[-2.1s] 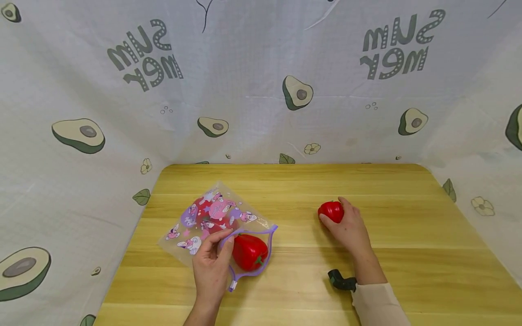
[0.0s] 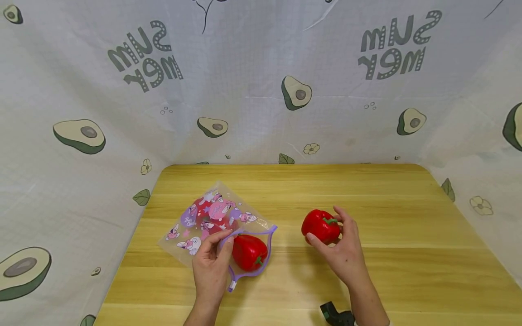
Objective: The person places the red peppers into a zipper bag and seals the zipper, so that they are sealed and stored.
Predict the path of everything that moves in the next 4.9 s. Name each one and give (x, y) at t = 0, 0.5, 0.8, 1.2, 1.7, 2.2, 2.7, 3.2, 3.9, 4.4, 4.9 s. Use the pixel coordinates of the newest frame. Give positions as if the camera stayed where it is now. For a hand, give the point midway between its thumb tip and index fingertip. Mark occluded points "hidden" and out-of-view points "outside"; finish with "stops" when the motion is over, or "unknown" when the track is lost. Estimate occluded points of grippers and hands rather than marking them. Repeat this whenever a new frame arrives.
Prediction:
red bell pepper: (321, 227) (315, 231) (311, 233) (304, 237) (297, 240) (296, 241) (286, 246) (262, 259) (252, 257) (247, 258) (244, 256)
right hand: (332, 222) (326, 230) (323, 233) (316, 240) (310, 243) (310, 239) (297, 245) (269, 260) (261, 262) (255, 269) (254, 268)

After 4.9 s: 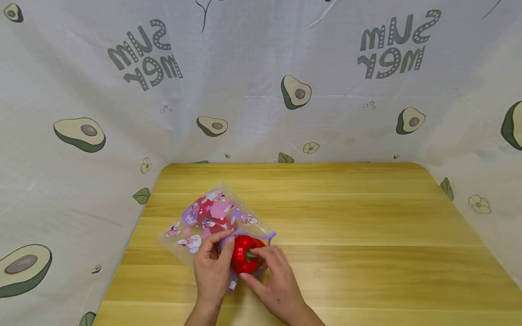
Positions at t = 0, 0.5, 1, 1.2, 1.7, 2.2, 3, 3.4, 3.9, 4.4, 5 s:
red bell pepper: (244, 254) (239, 252) (237, 250) (237, 250) (237, 249) (232, 250) (232, 250) (230, 249) hidden hidden hidden
red bell pepper: (254, 247) (254, 247) (254, 247) (254, 247) (254, 247) (253, 250) (253, 250) (250, 247) (246, 245) (247, 245) (246, 240)
right hand: (254, 266) (252, 266) (247, 273) (248, 273) (253, 269) (264, 265) (264, 263) (258, 264) (259, 257) (263, 256) (259, 254)

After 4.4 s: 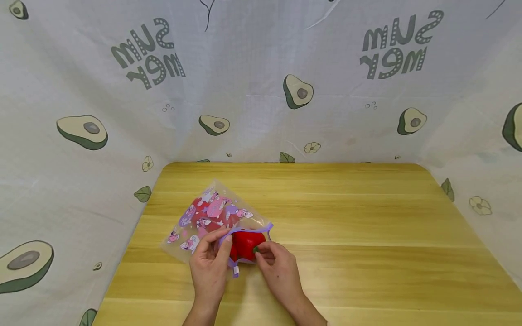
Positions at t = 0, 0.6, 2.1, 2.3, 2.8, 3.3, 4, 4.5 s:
red bell pepper: (249, 243) (247, 238) (242, 237) (242, 237) (242, 237) (242, 237) (249, 230) (264, 233)
clear cartoon-print zipper bag with purple zip: (216, 226) (217, 226) (218, 229) (221, 232) (224, 237) (224, 237) (233, 237) (247, 239)
left hand: (238, 235) (239, 236) (243, 239) (251, 242) (250, 240) (249, 242) (265, 261) (275, 279)
right hand: (264, 255) (260, 253) (284, 248) (280, 250) (256, 282) (253, 279) (262, 259) (275, 251)

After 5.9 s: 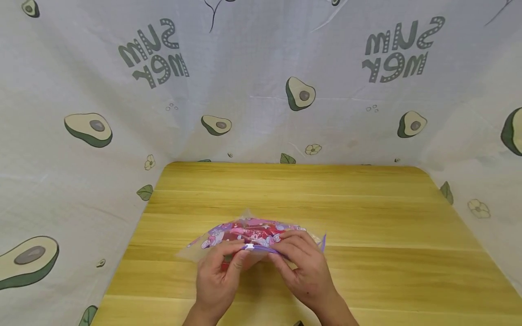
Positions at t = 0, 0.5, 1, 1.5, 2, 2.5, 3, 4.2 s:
red bell pepper: hidden hidden hidden (236, 259) (240, 259) hidden hidden (208, 261)
left hand: (256, 253) (267, 260) (258, 258) (237, 242) (256, 242) (251, 246) (245, 250) (202, 242)
right hand: (279, 254) (268, 260) (268, 264) (280, 252) (276, 244) (266, 252) (271, 255) (311, 240)

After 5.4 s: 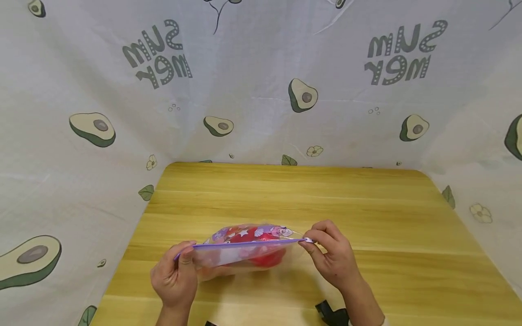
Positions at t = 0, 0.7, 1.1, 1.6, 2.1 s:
red bell pepper: (207, 265) (210, 263) (210, 264) (211, 261) (211, 250)
red bell pepper: (268, 249) (270, 247) (269, 249) (266, 247) (266, 227)
clear cartoon-print zipper bag with purple zip: (244, 250) (246, 248) (246, 248) (245, 246) (243, 234)
left hand: (198, 248) (200, 249) (202, 246) (204, 247) (251, 257)
right hand: (313, 244) (318, 241) (320, 244) (303, 250) (287, 233)

